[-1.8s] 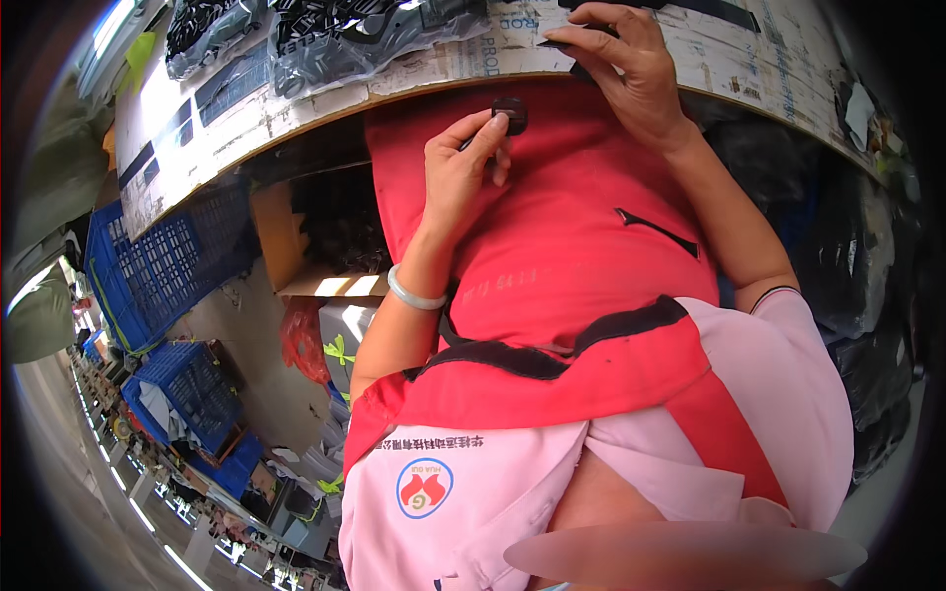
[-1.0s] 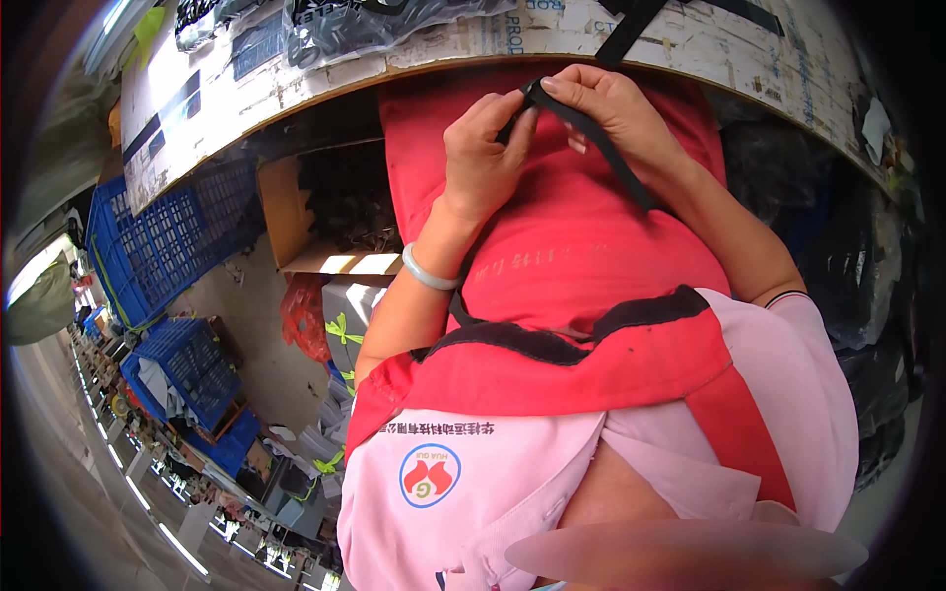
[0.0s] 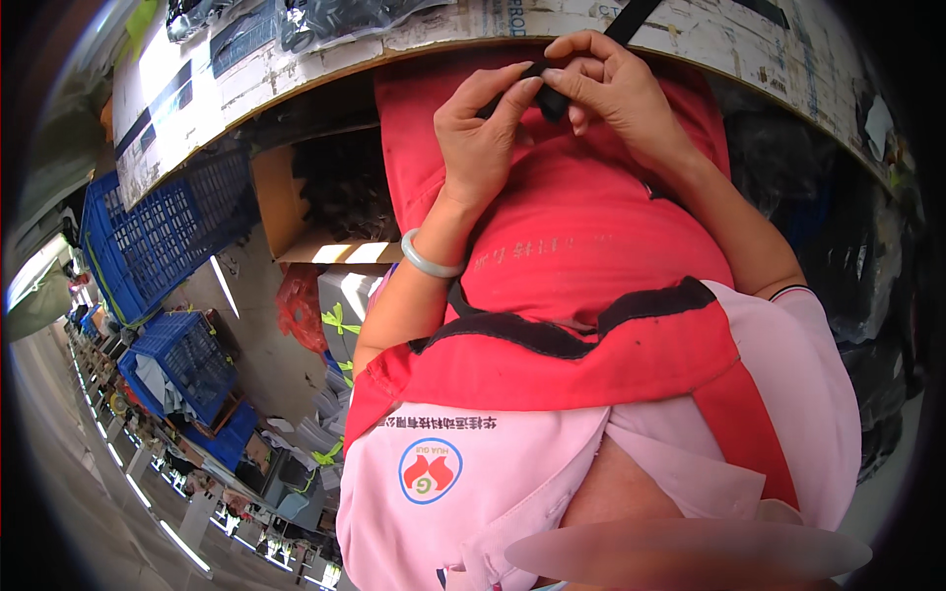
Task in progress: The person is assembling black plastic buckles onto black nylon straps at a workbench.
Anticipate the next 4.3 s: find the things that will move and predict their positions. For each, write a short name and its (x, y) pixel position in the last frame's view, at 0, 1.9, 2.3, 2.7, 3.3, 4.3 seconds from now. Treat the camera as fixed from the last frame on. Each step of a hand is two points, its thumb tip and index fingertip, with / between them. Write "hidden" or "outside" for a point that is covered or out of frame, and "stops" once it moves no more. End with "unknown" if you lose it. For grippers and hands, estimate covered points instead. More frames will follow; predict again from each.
black plastic buckle: hidden (481, 107) (493, 98) (502, 99) (507, 89) (533, 114)
black nylon strap: hidden (551, 131) (529, 120) (546, 142) (543, 120) (530, 104)
left hand: (532, 85)/(532, 71) (483, 109)/(484, 102) (505, 111)/(501, 93) (505, 118)/(502, 102) (488, 88)/(508, 91) (521, 130)/(526, 113)
right hand: (556, 72)/(549, 62) (525, 102)/(518, 105) (516, 95)/(517, 112) (515, 87)/(510, 78) (526, 83)/(517, 73) (546, 71)/(541, 78)

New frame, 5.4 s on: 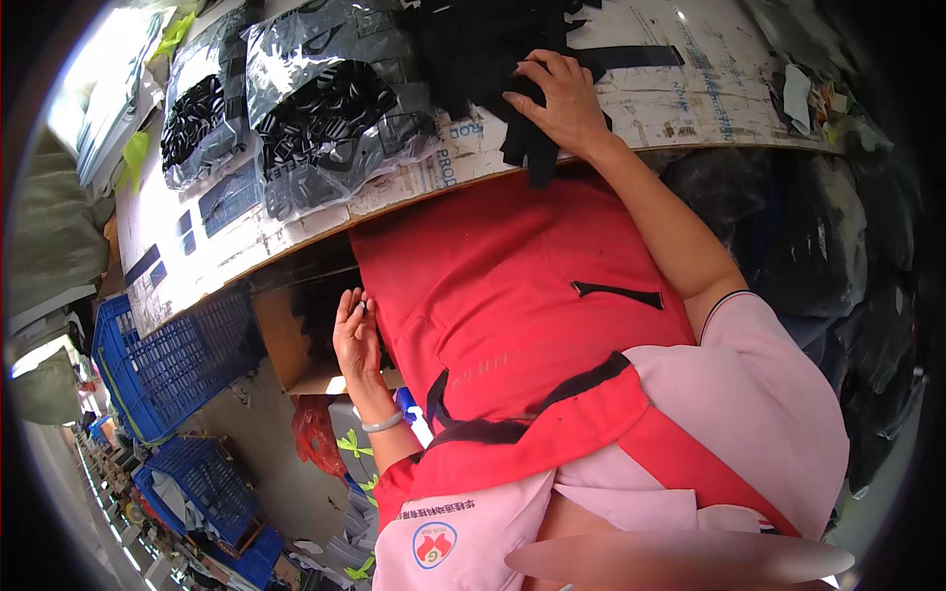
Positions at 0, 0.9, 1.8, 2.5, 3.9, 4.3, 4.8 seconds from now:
black plastic buckle: (362, 303) (431, 228) (449, 236) (442, 228) (471, 265) (405, 335) hidden
black nylon strap: hidden (474, 241) (464, 259) (463, 223) (467, 258) (403, 314) hidden
left hand: (354, 305)/(349, 289) (433, 239)/(446, 231) (444, 249)/(442, 230) (442, 237)/(445, 224) (469, 277)/(468, 264) (399, 343)/(399, 331) (340, 139)/(299, 127)
right hand: (511, 94)/(519, 67) (460, 233)/(472, 243) (452, 226)/(449, 222) (472, 216)/(460, 210) (465, 232)/(458, 226) (431, 268)/(424, 254) (459, 297)/(450, 289)

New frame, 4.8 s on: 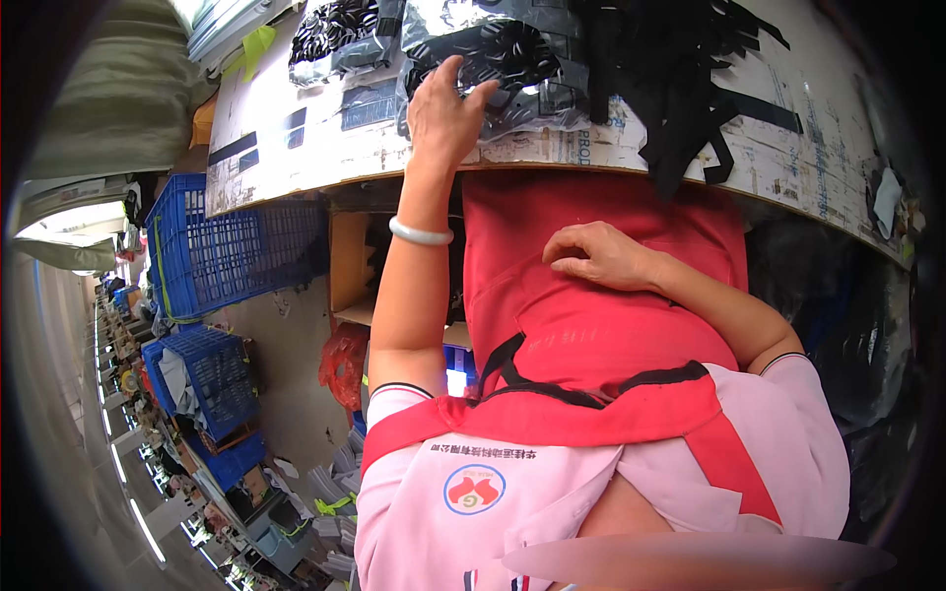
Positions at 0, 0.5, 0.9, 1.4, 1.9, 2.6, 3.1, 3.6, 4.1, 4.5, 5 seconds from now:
handful of black plastic buckles: hidden (461, 59) (463, 64) (565, 178) (571, 229) (583, 227) (568, 204) (575, 228) (560, 210) (562, 230) (545, 243)
black plastic buckle: hidden hidden hidden (614, 171) (594, 203) (613, 196) (603, 183) (603, 191) (598, 190) (607, 219) (596, 240)
black nylon strap: hidden hidden hidden hidden hidden (711, 154) (651, 230) (634, 231) (613, 216) (607, 238) (598, 219)
left hand: (495, 86)/(456, 61) (487, 56)/(479, 50) (451, 39)/(461, 38) (605, 186)/(604, 166) (590, 199)/(594, 199) (605, 194)/(607, 196) (600, 198)/(592, 186) (585, 188)/(596, 189) (592, 196)/(593, 188) (598, 226)/(603, 212) (585, 247)/(594, 233)
right hand: (559, 267)/(551, 257) (570, 261)/(562, 255) (570, 263)/(562, 256) (618, 158)/(612, 170) (683, 180)/(680, 165) (693, 117)/(692, 101) (626, 190)/(620, 210) (620, 189)/(608, 189) (619, 210)/(628, 220) (620, 204)/(613, 210) (608, 199)/(611, 190)

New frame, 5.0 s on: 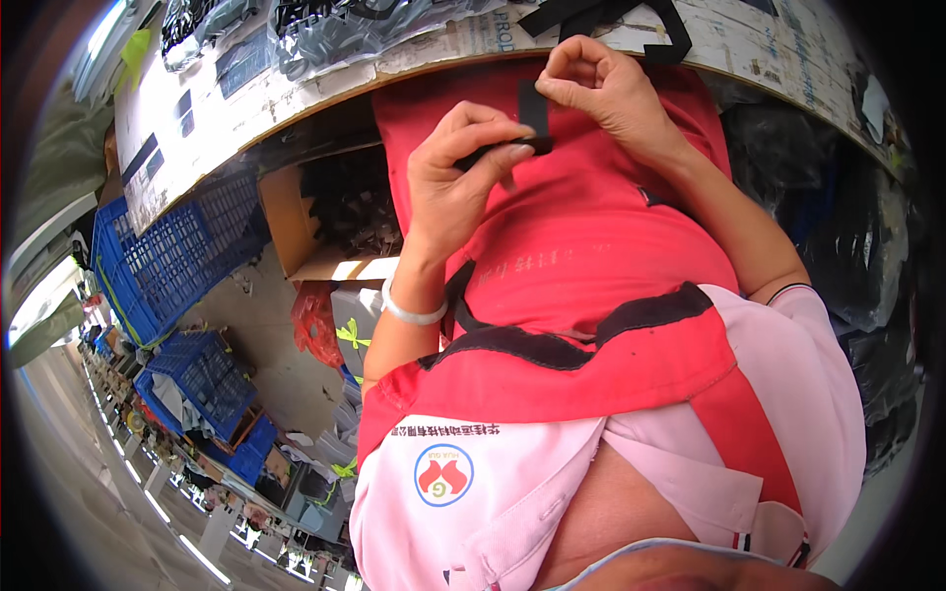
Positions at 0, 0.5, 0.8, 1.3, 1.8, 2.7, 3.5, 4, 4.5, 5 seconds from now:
handful of black plastic buckles: (470, 158) (363, 206) (462, 163) (486, 161) (471, 147) (488, 149) (469, 155) hidden hidden hidden
black plastic buckle: hidden (354, 184) (463, 124) (484, 101) (491, 100) (493, 100) (521, 123) (382, 211) hidden hidden
black nylon strap: hidden (554, 17) (541, 10) (567, 141) (568, 132) (519, 91) (523, 130) (391, 194) hidden hidden
black plastic buckle: hidden hidden hidden hidden hidden hidden hidden hidden (443, 147) (497, 125)
black nylon strap: hidden hidden hidden (670, 28) (670, 28) (670, 28) (670, 28) (670, 28) (663, 35) (553, 127)
left hand: (523, 152)/(531, 134) (349, 181)/(343, 159) (457, 116)/(469, 116) (482, 113)/(506, 114) (493, 117)/(488, 96) (489, 102)/(500, 94) (516, 137)/(519, 120) (364, 212)/(366, 195) (450, 139)/(446, 118) (493, 132)/(500, 129)
right hand: (543, 90)/(546, 79) (559, 18)/outside (549, 16)/(547, 1) (523, 102)/(525, 119) (522, 93)/(517, 100) (535, 92)/(522, 79) (527, 94)/(523, 93) (592, 97)/(589, 78) (658, 47)/(651, 32) (524, 101)/(515, 107)

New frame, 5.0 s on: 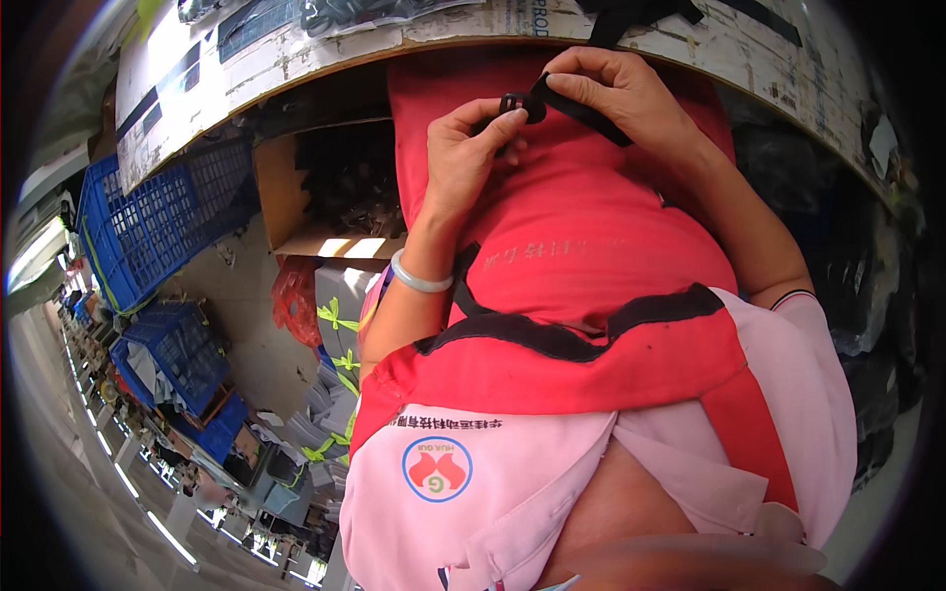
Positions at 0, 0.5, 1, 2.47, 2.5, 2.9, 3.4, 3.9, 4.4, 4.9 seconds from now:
black plastic buckle: (519, 106) (501, 110) (502, 105) (522, 97) (522, 97) (522, 93) (531, 96) (522, 79) (533, 81) (557, 122)
black nylon strap: (582, 114) (580, 130) (575, 128) (543, 100) (542, 100) (538, 93) (575, 121) (557, 83) (544, 100) (555, 110)
left hand: (514, 113)/(521, 111) (475, 97)/(514, 86) (496, 99)/(509, 92) (506, 89)/(520, 79) (507, 88)/(520, 78) (510, 88)/(518, 78) (513, 86)/(527, 86) (517, 81)/(531, 79) (521, 97)/(520, 79) (536, 135)/(551, 122)
right hand: (554, 84)/(543, 89) (538, 91)/(538, 108) (527, 87)/(525, 109) (528, 61)/(525, 61) (529, 61)/(525, 60) (522, 55)/(518, 54) (545, 84)/(530, 81) (574, 73)/(554, 65) (555, 82)/(547, 72) (570, 87)/(566, 86)

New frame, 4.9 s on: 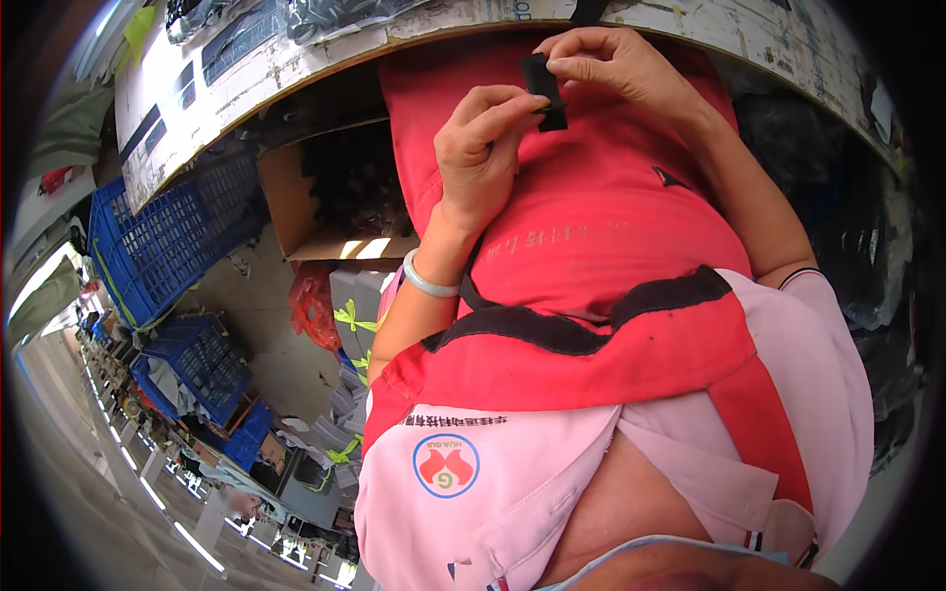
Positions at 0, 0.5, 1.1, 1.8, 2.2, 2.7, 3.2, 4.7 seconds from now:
black plastic buckle: (548, 103) (548, 111) (533, 132) hidden hidden hidden hidden hidden
black nylon strap: (544, 92) (541, 93) (524, 104) hidden hidden hidden hidden hidden
black plastic buckle: hidden hidden hidden (506, 139) (502, 114) (507, 95) (510, 72) (544, 45)
black nylon strap: hidden hidden hidden hidden hidden outside (590, 118) (586, 94)
left hand: (529, 119)/(542, 103) (533, 127)/(541, 110) (515, 144)/(524, 129) (526, 142)/(487, 68) (520, 119)/(516, 117) (524, 103)/(516, 93) (523, 89)/(524, 88) (512, 68)/(532, 67)
right hand: (558, 67)/(554, 67) (546, 66)/(548, 68) (524, 75)/(528, 74) (514, 128)/(516, 128) outside outside (547, 78)/(550, 95) (569, 59)/(558, 47)

